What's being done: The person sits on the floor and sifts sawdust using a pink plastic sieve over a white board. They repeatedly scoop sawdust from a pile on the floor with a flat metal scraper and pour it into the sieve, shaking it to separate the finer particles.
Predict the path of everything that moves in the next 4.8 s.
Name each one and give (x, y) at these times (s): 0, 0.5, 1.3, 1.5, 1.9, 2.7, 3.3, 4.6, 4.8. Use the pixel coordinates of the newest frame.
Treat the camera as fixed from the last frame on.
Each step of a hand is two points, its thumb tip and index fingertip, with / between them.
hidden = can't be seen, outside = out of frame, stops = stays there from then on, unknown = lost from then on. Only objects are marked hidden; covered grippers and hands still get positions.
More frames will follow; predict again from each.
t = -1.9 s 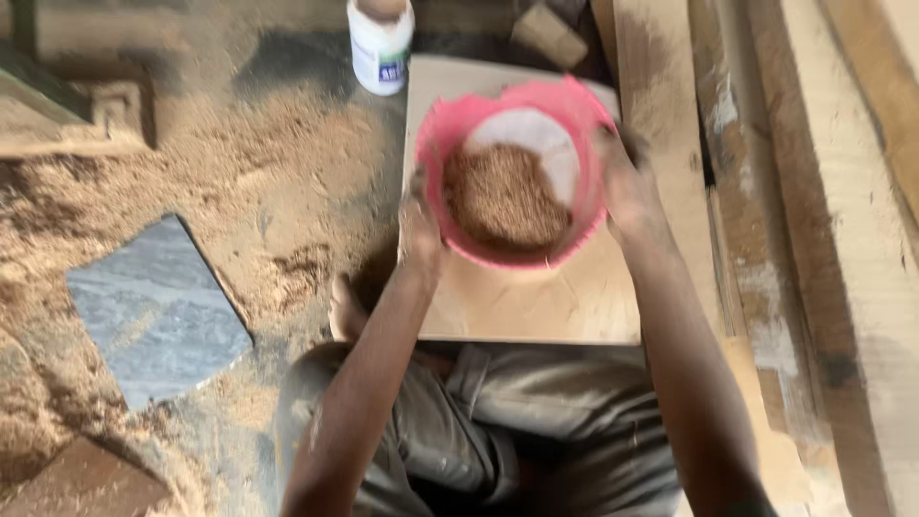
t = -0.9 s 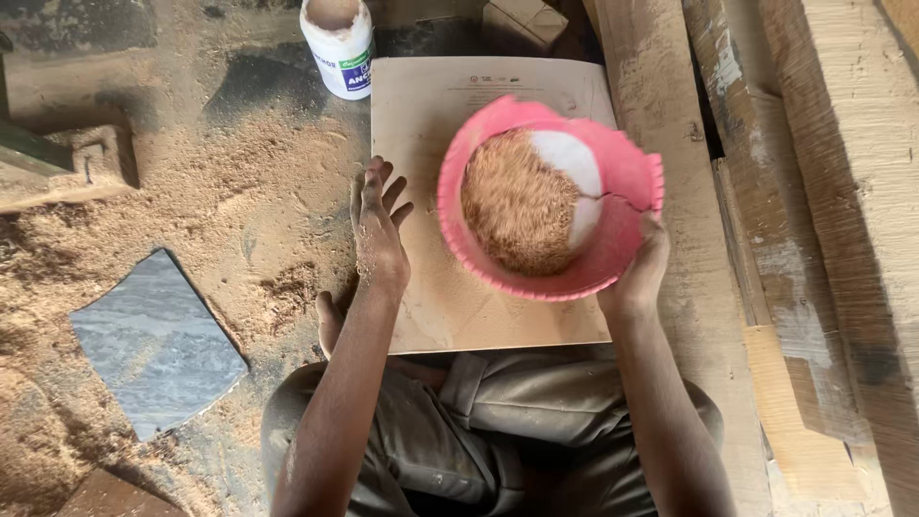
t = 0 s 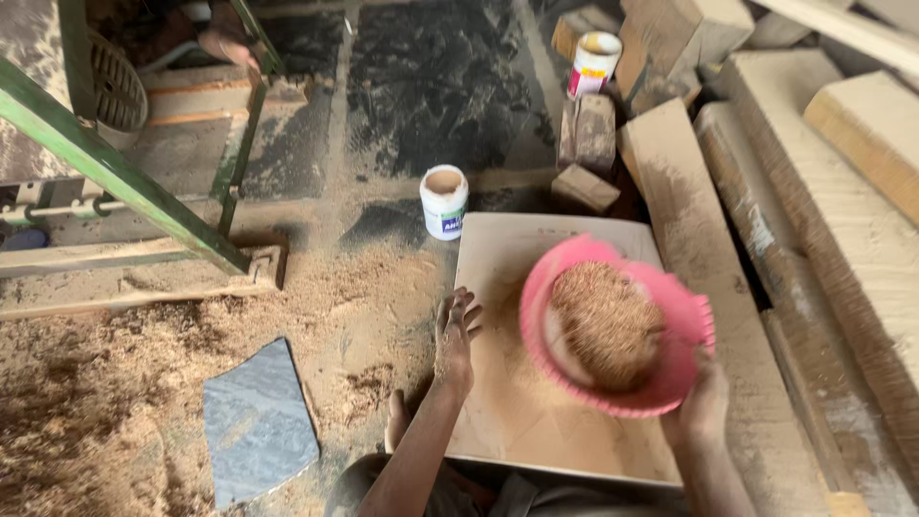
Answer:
pink plastic sieve: (615, 327) (615, 325) (609, 331) (623, 319) (597, 333) (594, 333) (604, 318) (590, 323) (599, 315)
left hand: (457, 295)/(463, 288) (455, 300)/(461, 292) (457, 299)/(459, 289) (404, 284)/(421, 271) (369, 284)/(364, 273) (420, 287)/(411, 279) (419, 287)/(411, 276) (427, 276)/(422, 267) (427, 276)/(422, 268)
right hand: (693, 349)/(670, 326) (692, 347)/(667, 325) (692, 349)/(671, 331) (711, 343)/(683, 323) (694, 348)/(670, 327) (691, 344)/(668, 325) (684, 334)/(659, 316) stops

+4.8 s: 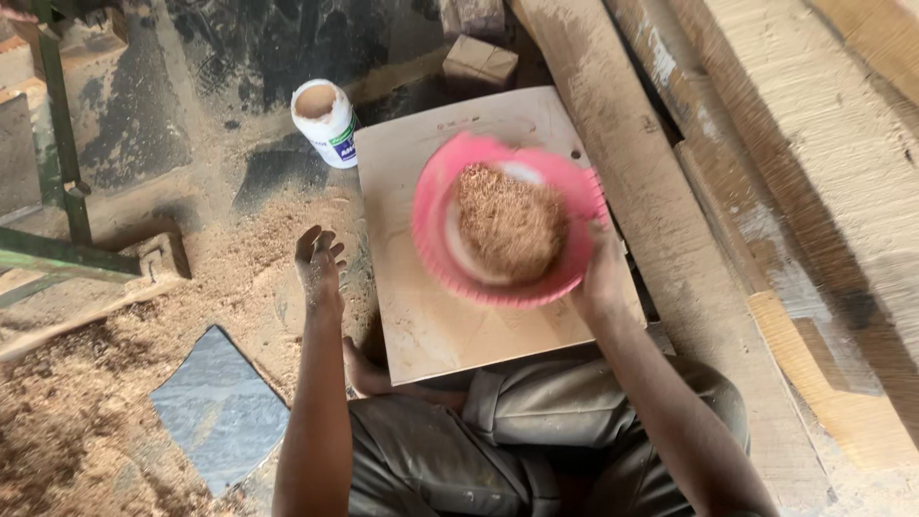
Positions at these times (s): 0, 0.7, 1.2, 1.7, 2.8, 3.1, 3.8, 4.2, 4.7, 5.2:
pink plastic sieve: (507, 221) (508, 213) (508, 215) (499, 227) (499, 238) (507, 211) (493, 245) (495, 244) (488, 236) (521, 199)
left hand: (326, 233)/(320, 224) (327, 238)/(321, 229) (324, 238)/(319, 227) (366, 234)/(343, 218) (338, 235)/(326, 232) (339, 237)/(330, 234) (343, 233)/(336, 233) (348, 231)/(343, 230) stops
right hand: (596, 218)/(574, 205) (597, 220)/(573, 200) (597, 217)/(570, 198) (607, 217)/(587, 199) (606, 223)/(586, 201) (580, 229)/(572, 213) (601, 230)/(577, 210) (607, 227)/(581, 213) (608, 218)/(585, 202) (629, 196)/(620, 168)

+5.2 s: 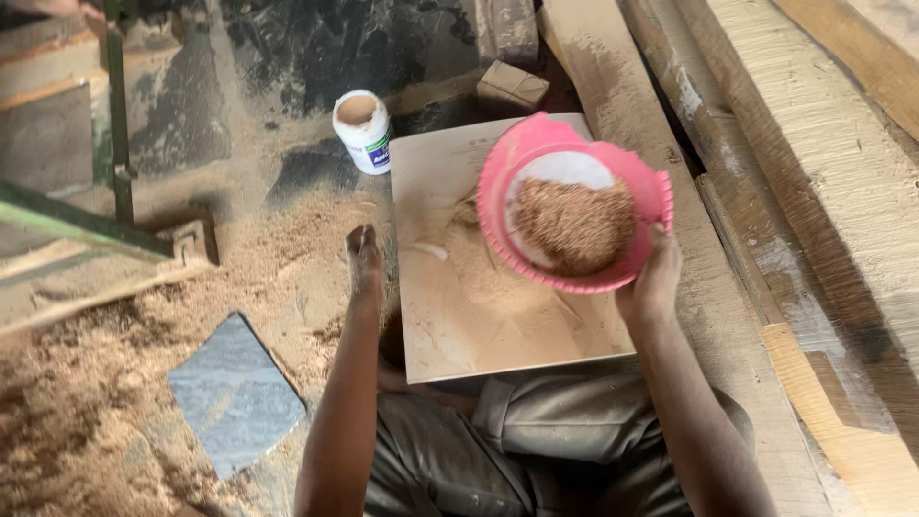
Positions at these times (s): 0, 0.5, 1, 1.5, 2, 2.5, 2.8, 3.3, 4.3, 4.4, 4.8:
pink plastic sieve: (572, 204) (212, 305) outside (277, 394) (195, 443) (151, 408) stops
flat grey metal scraper: (235, 392) (235, 392) (235, 392) (235, 392) (235, 392) (301, 362) (294, 339) (283, 194) (298, 287) (308, 284) (210, 319)
left hand: (375, 229)/(367, 228) (416, 283)/(404, 279) (498, 440)/(481, 415) (290, 499)/(290, 471) (280, 414)/(237, 421) (281, 385)/(267, 398) (279, 381)/(279, 375) (347, 459)/(313, 446) (347, 472)/(308, 461) stops
right hand: (650, 223)/(642, 199) (408, 219)/(410, 191) (112, 435)/(49, 415) (367, 279)/(376, 250) (324, 337)/(322, 297) (311, 361)/(319, 315) (311, 328)/(324, 308) (299, 188)/(288, 175) (317, 273)/(279, 253) (325, 277)/(293, 251) (227, 311)/(187, 291)

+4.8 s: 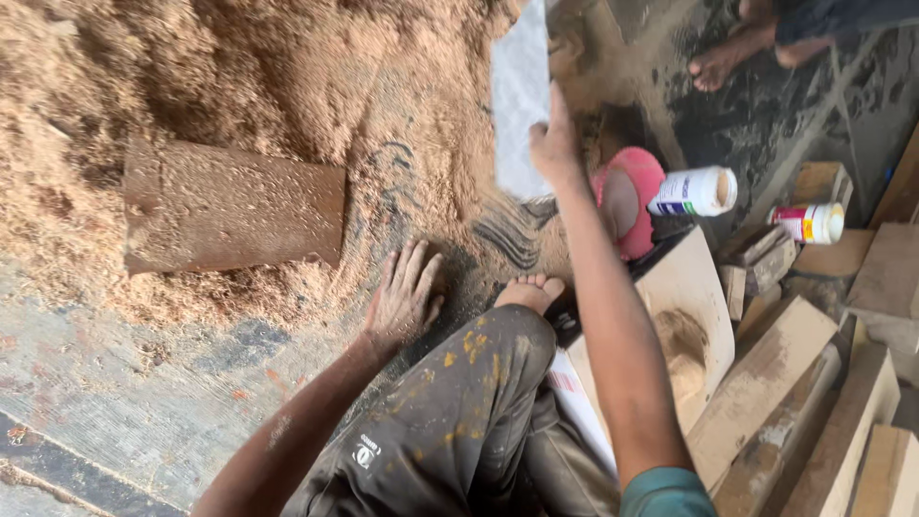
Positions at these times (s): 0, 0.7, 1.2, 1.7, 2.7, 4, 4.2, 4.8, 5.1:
pink plastic sieve: (630, 200) (630, 200) (630, 200) (630, 200) (630, 200) (472, 129) (345, 115) (656, 194) (800, 324)
flat grey metal scraper: (521, 103) (513, 110) (423, 124) (535, 205) (667, 210) (601, 136) (502, 179) (385, 157) (385, 157)
left hand: (441, 298)/(435, 252) (450, 313)/(439, 264) (445, 306)/(431, 260) (405, 146)/(363, 111) (570, 213)/(547, 195) (378, 195)/(373, 159) (276, 200)/(249, 160) (468, 213)/(463, 187) (571, 292)/(574, 264)
right hand: (539, 124)/(557, 82) (521, 133)/(508, 102) (491, 146)/(467, 130) (555, 222)/(572, 199) (678, 246)/(685, 231) (613, 171)/(633, 159) (530, 184)/(526, 179) (575, 195)/(592, 158) (651, 289)/(682, 267)

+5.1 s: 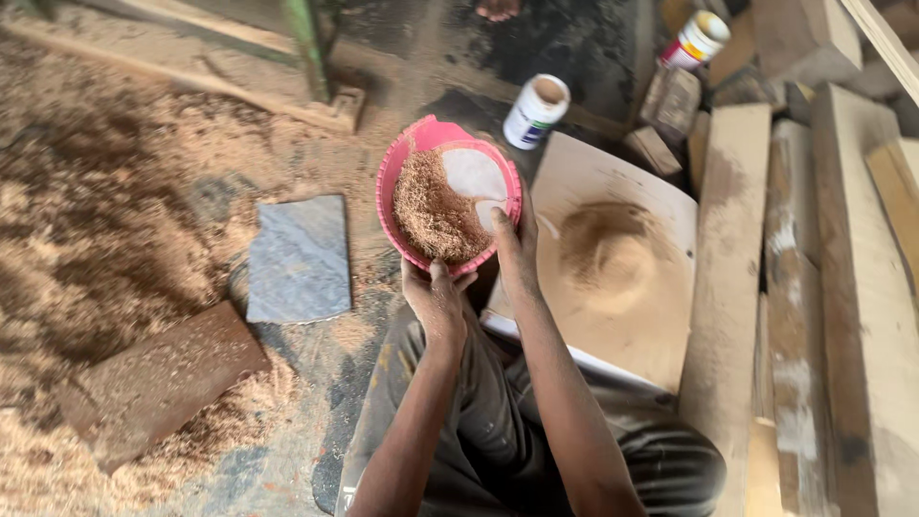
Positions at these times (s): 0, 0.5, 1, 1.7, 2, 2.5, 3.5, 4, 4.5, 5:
pink plastic sieve: (448, 198) (684, 239) (723, 235) (725, 243) (733, 239) (727, 242) (707, 248) (675, 242) (663, 243) (655, 249)
left hand: (438, 259)/(426, 238) (530, 253)/(539, 242) (542, 191)/(548, 192) (538, 189)/(542, 192) (539, 190)/(544, 192) (537, 189)/(543, 192) (545, 189)/(547, 192) (579, 219)/(560, 217) (535, 244)/(549, 232) (524, 269)/(537, 255)
right hand: (492, 210)/(512, 173) (731, 289)/(730, 275) (739, 289)/(727, 265) (750, 283)/(742, 263) (747, 289)/(745, 269) (748, 286)/(746, 269) (731, 284)/(730, 259) (715, 261)/(689, 246) (701, 277)/(698, 256) (691, 260)/(688, 242)

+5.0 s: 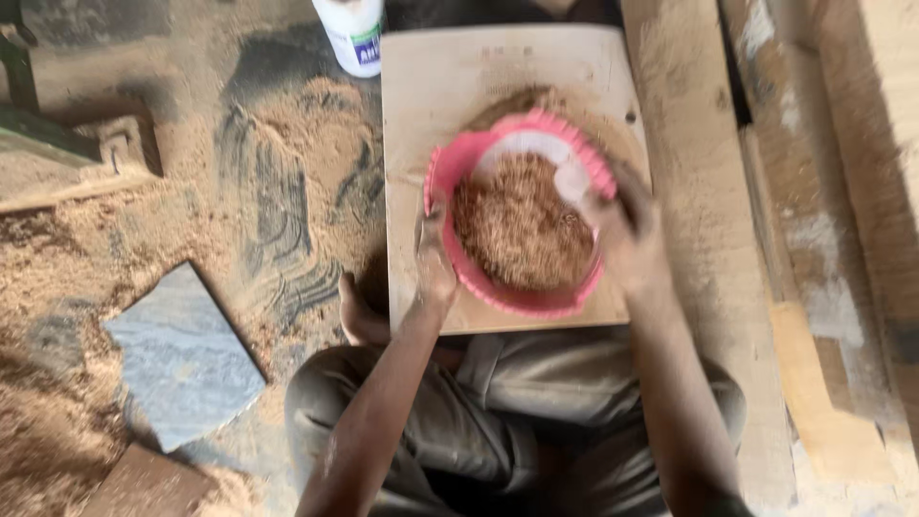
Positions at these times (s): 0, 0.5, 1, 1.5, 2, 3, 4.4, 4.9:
pink plastic sieve: (523, 214) (561, 195) (571, 175) (585, 151) (594, 138) (565, 152) (588, 129) (586, 126)
left hand: (427, 247)/(442, 213) (418, 197)/(435, 162) (356, 186)/(374, 156) (352, 182)/(369, 156) (353, 186)/(370, 157) (362, 176)/(372, 150) stops
right hand: (589, 190)/(582, 156) (657, 191)/(641, 152) (668, 189)/(652, 158) (670, 185)/(657, 149) (667, 188)/(653, 142) (649, 187)/(640, 148) (660, 147)/(645, 124) (661, 142)/(648, 116)

